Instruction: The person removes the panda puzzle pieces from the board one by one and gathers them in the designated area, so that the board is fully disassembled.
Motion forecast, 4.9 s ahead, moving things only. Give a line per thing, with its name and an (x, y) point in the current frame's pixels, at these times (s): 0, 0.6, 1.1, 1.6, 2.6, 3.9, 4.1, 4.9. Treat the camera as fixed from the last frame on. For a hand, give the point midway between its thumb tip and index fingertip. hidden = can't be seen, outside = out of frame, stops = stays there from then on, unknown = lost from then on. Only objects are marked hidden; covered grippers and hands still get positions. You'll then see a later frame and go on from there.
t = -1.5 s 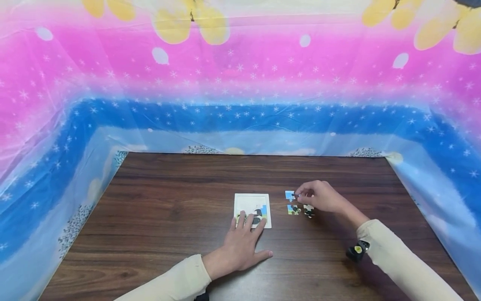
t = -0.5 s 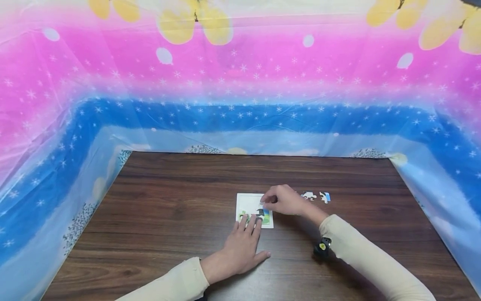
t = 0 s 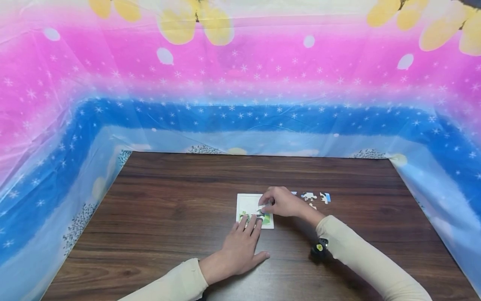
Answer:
blue and black panda edge puzzle piece: (263, 212) (263, 212) (268, 208) (291, 207) (329, 213) stops
right hand: (255, 205) (255, 204) (261, 200) (282, 198) (317, 205) (290, 199) (276, 198) (244, 203)

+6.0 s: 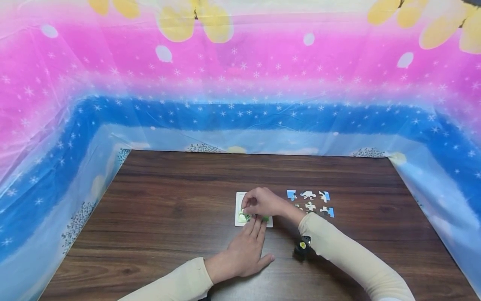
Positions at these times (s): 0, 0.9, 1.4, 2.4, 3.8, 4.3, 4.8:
green bamboo corner puzzle piece: (244, 217) (273, 208) (294, 218) (298, 226) stops
right hand: (239, 208) (267, 198) (287, 208) (290, 211) (250, 205) (245, 211) (246, 211)

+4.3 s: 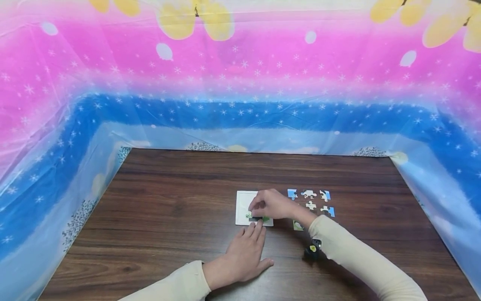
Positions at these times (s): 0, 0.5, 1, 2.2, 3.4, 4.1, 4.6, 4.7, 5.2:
black and green panda edge puzzle piece: (256, 218) (256, 218) (266, 210) (315, 226) stops
right hand: (246, 210) (246, 210) (260, 201) (306, 218) (277, 207) (260, 207) (258, 208) (258, 209) (261, 205)

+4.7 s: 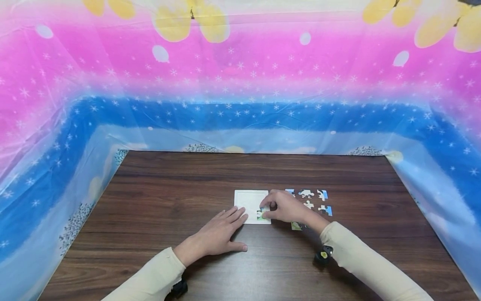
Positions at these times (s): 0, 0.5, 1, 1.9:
green and white corner puzzle piece: (262, 214) (264, 215) (300, 213) (329, 227)
right hand: (255, 209) (259, 205) (292, 203) (319, 215)

